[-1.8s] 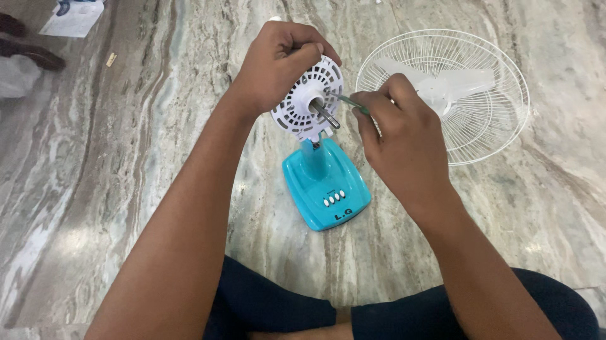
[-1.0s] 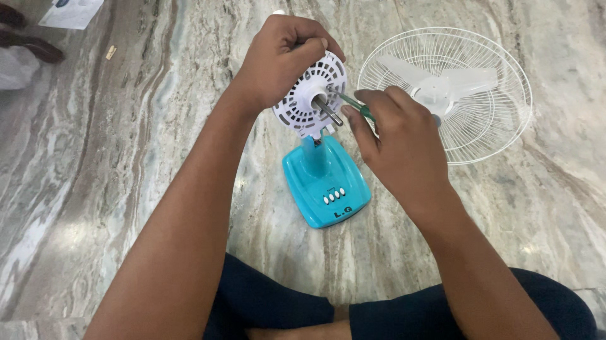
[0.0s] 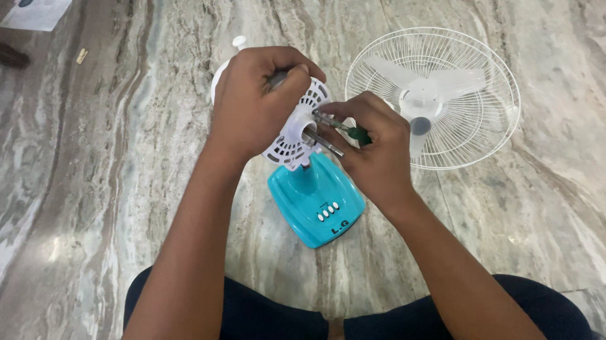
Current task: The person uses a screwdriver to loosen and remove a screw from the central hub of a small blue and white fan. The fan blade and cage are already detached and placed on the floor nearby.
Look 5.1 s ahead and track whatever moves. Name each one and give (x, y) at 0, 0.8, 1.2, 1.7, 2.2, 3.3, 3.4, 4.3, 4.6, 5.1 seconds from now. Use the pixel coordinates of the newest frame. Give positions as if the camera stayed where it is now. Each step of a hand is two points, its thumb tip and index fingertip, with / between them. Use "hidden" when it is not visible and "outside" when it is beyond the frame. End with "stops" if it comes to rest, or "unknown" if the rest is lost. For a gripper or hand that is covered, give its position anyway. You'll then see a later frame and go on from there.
blue and white table fan body: (301, 162) (301, 167) (300, 170) (299, 172) (304, 158) (314, 165) (311, 166) (280, 180) (284, 177) (285, 169)
green screwdriver: (350, 131) (339, 143) (339, 146) (398, 108) (379, 159) (404, 121) (395, 118) (336, 144) (340, 155) (330, 155)
small metal screw: (316, 112) (321, 120) (323, 126) (373, 99) hidden hidden hidden hidden hidden hidden
left hand: (303, 75)/(312, 79) (308, 80)/(319, 81) (310, 83)/(321, 83) (320, 99)/(314, 89) (300, 93)/(304, 77) (329, 112)/(329, 94) (326, 112)/(326, 94) (288, 55)/(277, 51) (281, 62)/(257, 51) (254, 54)/(248, 45)
right hand: (321, 129)/(324, 110) (318, 135)/(331, 114) (310, 142)/(331, 117) (373, 112)/(381, 106) (375, 168)/(379, 162) (389, 125)/(390, 129) (377, 122)/(378, 120) (318, 154)/(328, 129) (351, 161)/(345, 146) (340, 166)/(334, 146)

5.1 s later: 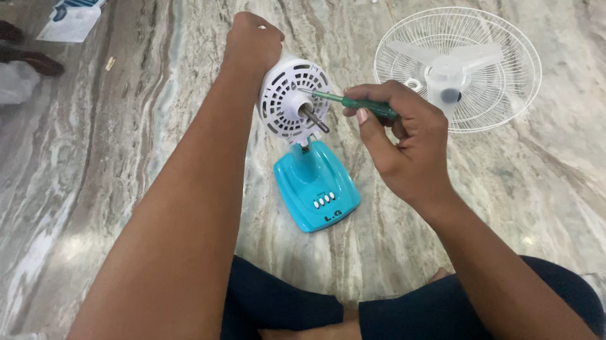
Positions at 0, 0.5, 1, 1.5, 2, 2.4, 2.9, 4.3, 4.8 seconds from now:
green screwdriver: (349, 102) (345, 97) (342, 99) (342, 101) (342, 102) (340, 103) stops
left hand: (274, 39)/(268, 33) (264, 44)/(279, 41) (276, 42)/(290, 39) (277, 44)/(291, 41) (274, 45)/(287, 46) (274, 43)/(287, 44) (276, 40)/(286, 42) (283, 39)/(284, 41) (281, 36)/(277, 36)
right hand: (358, 111)/(352, 94) (352, 110)/(354, 95) (352, 115)/(354, 96) (352, 115)/(353, 98) (352, 117)/(352, 100) (351, 117)/(350, 100) (347, 116)/(340, 93) (348, 109)/(341, 95) (344, 110)/(339, 97)

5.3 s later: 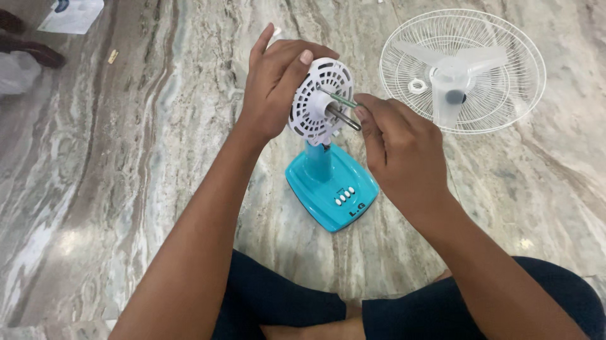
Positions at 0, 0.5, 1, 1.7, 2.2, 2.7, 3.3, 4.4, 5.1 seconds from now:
green screwdriver: (352, 104) (350, 104) (349, 103) (328, 88) (358, 83) (351, 97) (351, 103) (336, 88) (325, 87)
left hand: (306, 56)/(330, 64) (307, 63)/(331, 69) (307, 61)/(332, 67) (314, 31)/(329, 47) (306, 34)/(321, 43) (307, 41)/(325, 52) (309, 41)/(325, 51) (309, 42)/(329, 54) (306, 43)/(324, 51)
right hand: (360, 115)/(358, 102) (357, 113)/(357, 103) (356, 107)/(358, 101) (336, 98)/(331, 95) (363, 89)/(361, 81) (354, 107)/(352, 94) (343, 111)/(344, 96) (356, 104)/(347, 81) (341, 108)/(345, 99)

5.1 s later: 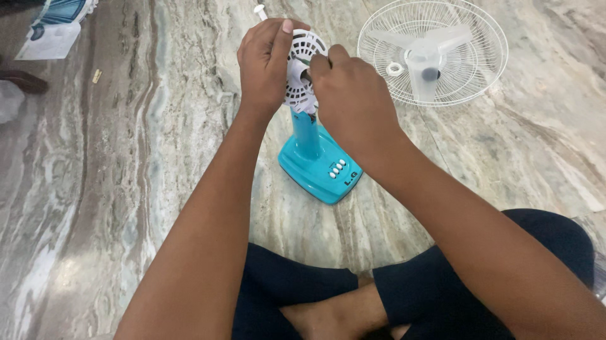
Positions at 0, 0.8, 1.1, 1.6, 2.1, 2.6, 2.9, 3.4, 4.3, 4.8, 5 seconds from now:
green screwdriver: (308, 63) (313, 60) (312, 61) (306, 60) (308, 59) (307, 59) (306, 64) (315, 69) (317, 67) (314, 62) (325, 68)
right hand: (324, 81)/(326, 72) (316, 63)/(323, 68) (331, 70)/(320, 61) (325, 73)/(313, 64) (318, 66)/(322, 66) (321, 73)/(319, 71) (314, 75)/(319, 73) (320, 84)/(319, 69) (338, 84)/(324, 70) (342, 85)/(323, 65) (337, 82)/(334, 62)

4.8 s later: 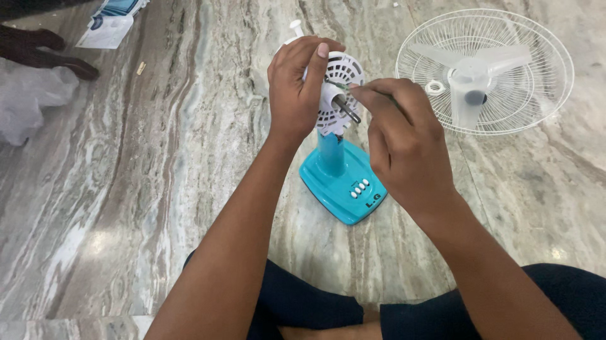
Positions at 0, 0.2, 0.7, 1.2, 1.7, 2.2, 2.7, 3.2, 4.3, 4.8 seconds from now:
green screwdriver: (348, 89) (361, 95) (365, 94) (363, 91) (364, 86) (361, 88) (363, 93) (351, 92) (362, 96) (358, 96)
right hand: (378, 116)/(359, 93) (372, 111)/(372, 90) (374, 106)/(374, 85) (377, 99)/(377, 83) (378, 99)/(379, 90) (386, 107)/(366, 85) (374, 106)/(364, 82) (369, 113)/(357, 93) (369, 107)/(361, 90) (362, 106)/(357, 90)

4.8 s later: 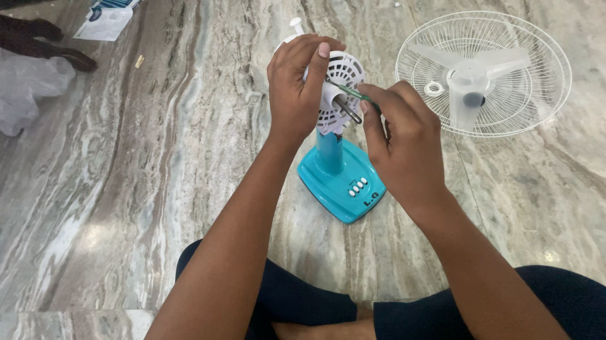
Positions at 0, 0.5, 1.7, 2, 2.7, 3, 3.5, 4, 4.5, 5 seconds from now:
green screwdriver: (360, 95) (360, 99) (362, 96) (360, 97) (354, 96) (346, 91) (347, 91) (346, 93) (358, 99) (361, 97)
right hand: (363, 106)/(359, 90) (363, 109)/(361, 93) (368, 103)/(369, 93) (362, 106)/(363, 93) (360, 108)/(358, 91) (360, 111)/(353, 95) (366, 110)/(358, 91) (366, 112)/(356, 94) (370, 102)/(367, 99) (366, 107)/(363, 96)

